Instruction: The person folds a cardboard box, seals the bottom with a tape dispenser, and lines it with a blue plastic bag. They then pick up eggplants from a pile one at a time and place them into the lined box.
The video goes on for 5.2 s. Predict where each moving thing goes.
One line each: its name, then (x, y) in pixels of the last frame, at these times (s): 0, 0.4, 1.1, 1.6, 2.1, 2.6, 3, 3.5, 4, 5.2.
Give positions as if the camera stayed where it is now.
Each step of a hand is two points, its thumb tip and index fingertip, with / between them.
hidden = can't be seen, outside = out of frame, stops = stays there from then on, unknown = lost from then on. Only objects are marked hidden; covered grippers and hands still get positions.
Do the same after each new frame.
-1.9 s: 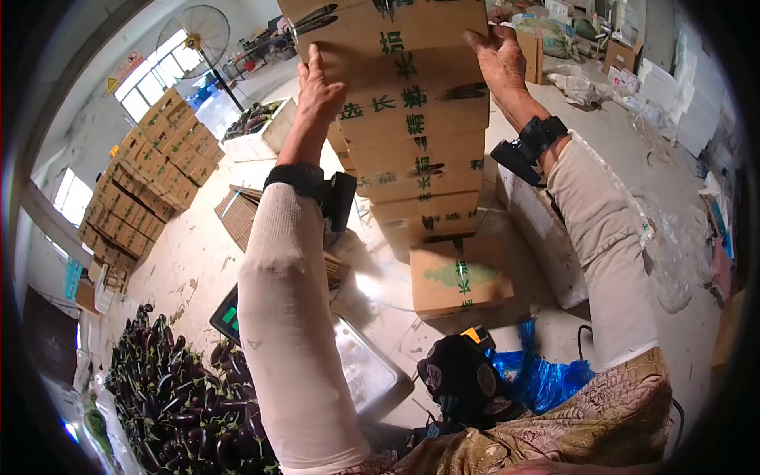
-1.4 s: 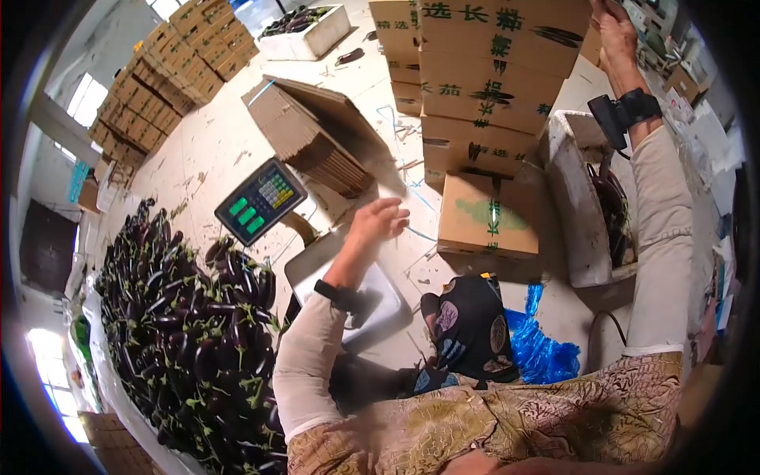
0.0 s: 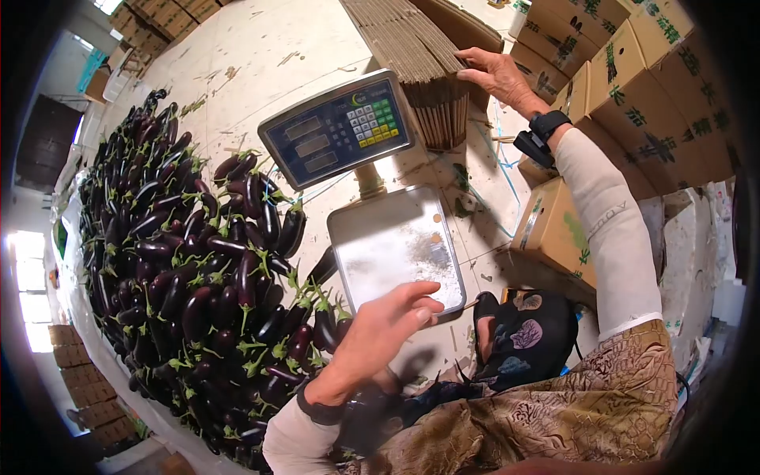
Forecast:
brown cardboard box being assembled: hidden hidden (470, 52) (470, 52) (497, 94) (551, 229) (638, 373) (435, 407) (385, 387) (427, 379)
bundle of flattened cardboard boxes: (418, 59) (420, 63) (439, 82) (450, 93) (449, 114) stops
left hand: (429, 313)/(434, 289) (431, 314)/(434, 291) (435, 322)/(440, 297) (445, 328)/(447, 306) (447, 339)/(448, 314) (474, 430)/(489, 404) (469, 468)/(480, 442) (294, 461)/(293, 427) (270, 319)/(240, 279) (303, 388)/(290, 382)
right hand: (458, 73)/(456, 53) (468, 66)/(457, 37) (499, 148)/(493, 107) (504, 120)/(494, 112) (520, 113)/(528, 110) (574, 265)/(574, 234) (662, 414)/(674, 382) (517, 446)/(517, 428) (479, 459)/(469, 442) (468, 358)/(491, 346)

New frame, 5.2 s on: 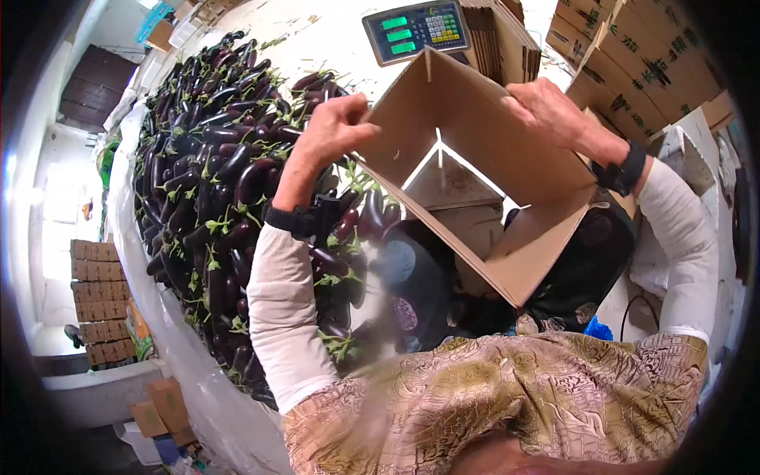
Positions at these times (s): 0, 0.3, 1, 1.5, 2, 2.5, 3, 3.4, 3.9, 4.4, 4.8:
brown cardboard box being assembled: (475, 178) (496, 168) (488, 155) (491, 166) (484, 152) (475, 151) (479, 154) (483, 166) (476, 173) (477, 172) (479, 166)
yellow tape dispenser: (568, 209) (568, 209) (568, 209) (568, 209) (568, 209) (568, 209) (568, 209) (568, 209) (570, 210) (583, 187) (561, 76)
left hand: (374, 128)/(363, 128) (415, 162)/(402, 155) (442, 152)/(443, 148) (414, 165)/(380, 128) (421, 121)/(399, 111) (408, 139)/(403, 126) (419, 110)/(414, 93) (421, 106)/(416, 99) (431, 104)/(422, 101) (425, 104)/(422, 100) (418, 104)/(417, 99)
right hand: (507, 99)/(524, 107) (491, 90)/(510, 91) (524, 130)/(521, 118) (461, 169)/(447, 138) (529, 155)/(527, 141) (502, 172)/(483, 142) (507, 151)/(496, 123) (521, 143)/(531, 98) (576, 211)/(574, 195) (582, 204)/(588, 185) (563, 124)/(568, 75)

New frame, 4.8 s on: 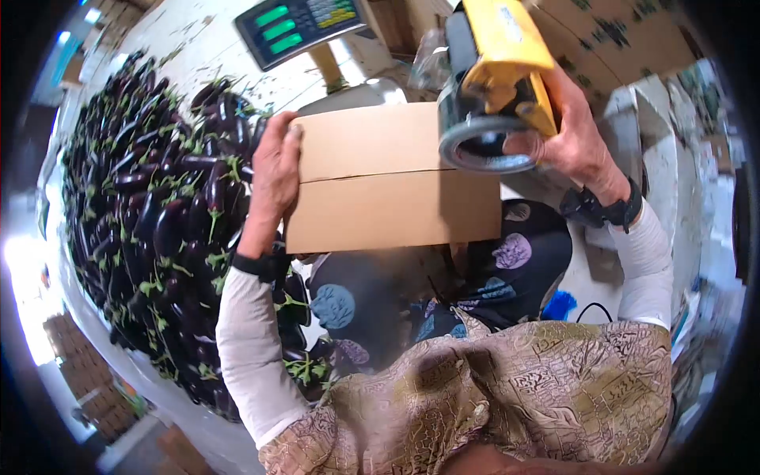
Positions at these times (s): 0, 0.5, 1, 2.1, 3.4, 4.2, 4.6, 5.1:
brown cardboard box being assembled: (392, 178) (359, 182) (348, 191) (348, 191) (330, 187) (393, 178) (407, 173) (414, 171)
yellow tape dispenser: (496, 83) (342, 143) (329, 159) (316, 172) (329, 167) (525, 173) (517, 175) (532, 188)
left hand: (296, 129)/(297, 119) (260, 138)/(257, 121) (291, 156)/(320, 160) (231, 184)/(239, 192) (266, 139)/(288, 132) (290, 127)/(279, 116) (290, 124)/(283, 120) (291, 126)/(284, 123)
right hand: (499, 146)/(505, 65) (395, 182)/(379, 110) (383, 190)/(367, 121) (364, 193)/(348, 135) (362, 184)/(344, 132) (539, 194)/(547, 153) (523, 190)/(527, 158) (533, 202)/(540, 180)

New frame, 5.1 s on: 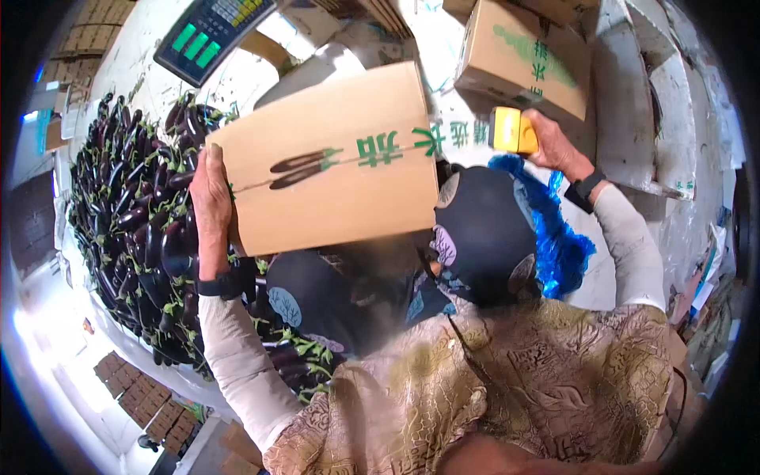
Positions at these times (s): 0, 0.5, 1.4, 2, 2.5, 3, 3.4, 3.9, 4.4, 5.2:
brown cardboard box being assembled: (327, 160) (327, 162) (324, 160) (331, 149) (311, 159) (306, 149) (306, 159) (318, 167) (341, 160) (356, 164)
yellow tape dispenser: (513, 131) (451, 126) (481, 144) (501, 124) stops
left hand: (212, 147)/(216, 141) (212, 145)/(222, 139) (204, 149)/(219, 145) (203, 144)/(223, 140) (178, 174)/(203, 165) (183, 206)/(198, 192) (197, 259)/(206, 226) (254, 243)/(246, 196) (256, 208)/(266, 193) (279, 216)/(281, 194)
right hand: (517, 147)/(521, 120) (478, 127)/(469, 108) (475, 147)/(485, 137) (416, 95)/(420, 112) (405, 114)/(403, 122) (371, 140)/(295, 96) (358, 266)/(345, 259) (314, 163)/(339, 97) (377, 111)/(385, 100) (368, 155)/(383, 131)

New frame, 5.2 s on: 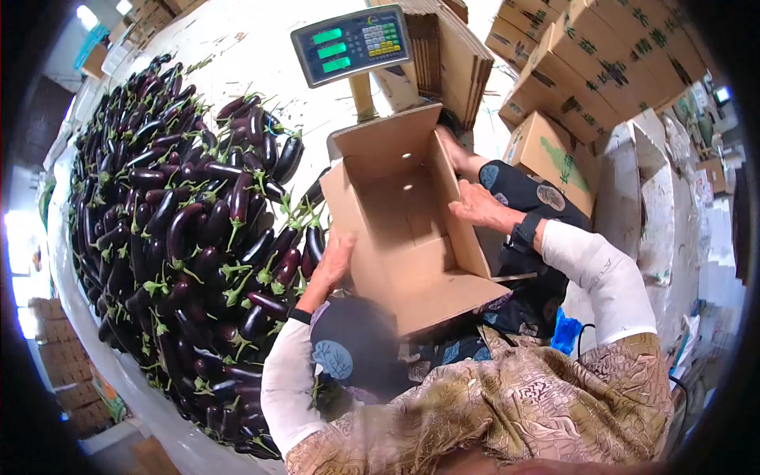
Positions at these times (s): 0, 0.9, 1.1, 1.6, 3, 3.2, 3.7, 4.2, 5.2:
brown cardboard box being assembled: (410, 220) (408, 217) (410, 217) (410, 217) (410, 217) (410, 217) (411, 216) (421, 222) (420, 239)
bundle of flattened cardboard boxes: (445, 57) (443, 27) (432, 17) (430, 21) (435, 28) (445, 38) (469, 68) stops
left hand: (352, 233)/(347, 218) (334, 160)/(332, 150) (394, 78)/(390, 69) (425, 22)/(414, 6) (436, 20)/(429, 8) (388, 41)/(376, 36) (322, 190)/(325, 190) (346, 214)/(349, 212) (357, 245)/(323, 203)
right hand: (451, 205)/(461, 191) (501, 107)/(501, 91) (484, 74)/(493, 44) (487, 53)/(485, 26) (471, 61)/(470, 30) (482, 71)/(489, 39) (456, 146)/(467, 102) (453, 162)/(474, 120) (438, 177)/(452, 154)

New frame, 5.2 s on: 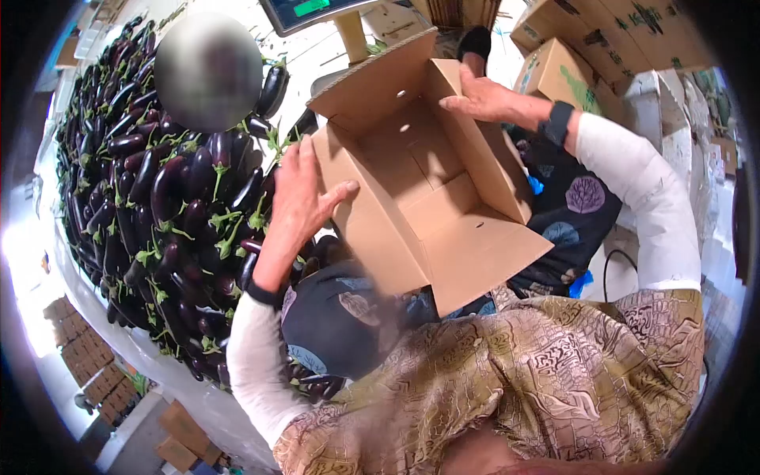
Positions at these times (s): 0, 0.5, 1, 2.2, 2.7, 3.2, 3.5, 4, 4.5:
brown cardboard box being assembled: (422, 172) (451, 165) (542, 181) stops
blue plastic bag: hidden hidden (558, 246) (582, 249) (640, 234) (641, 231) (621, 192) outside (574, 161)
left hand: (347, 182)/(305, 137) (363, 142)/(331, 109) (383, 162)/(363, 117) (569, 272)/(555, 222) (603, 286)/(612, 253) (641, 195)/(638, 195) (734, 202)/(711, 117) unknown
right hand: (442, 100)/(458, 75) (564, 82)/(568, 83) (566, 239)/(566, 244) (590, 243)/(587, 254) (640, 246)/(638, 259) (640, 276)/(640, 264) (603, 233)/(602, 222) (470, 133)/(459, 124) (619, 174)/(563, 129)

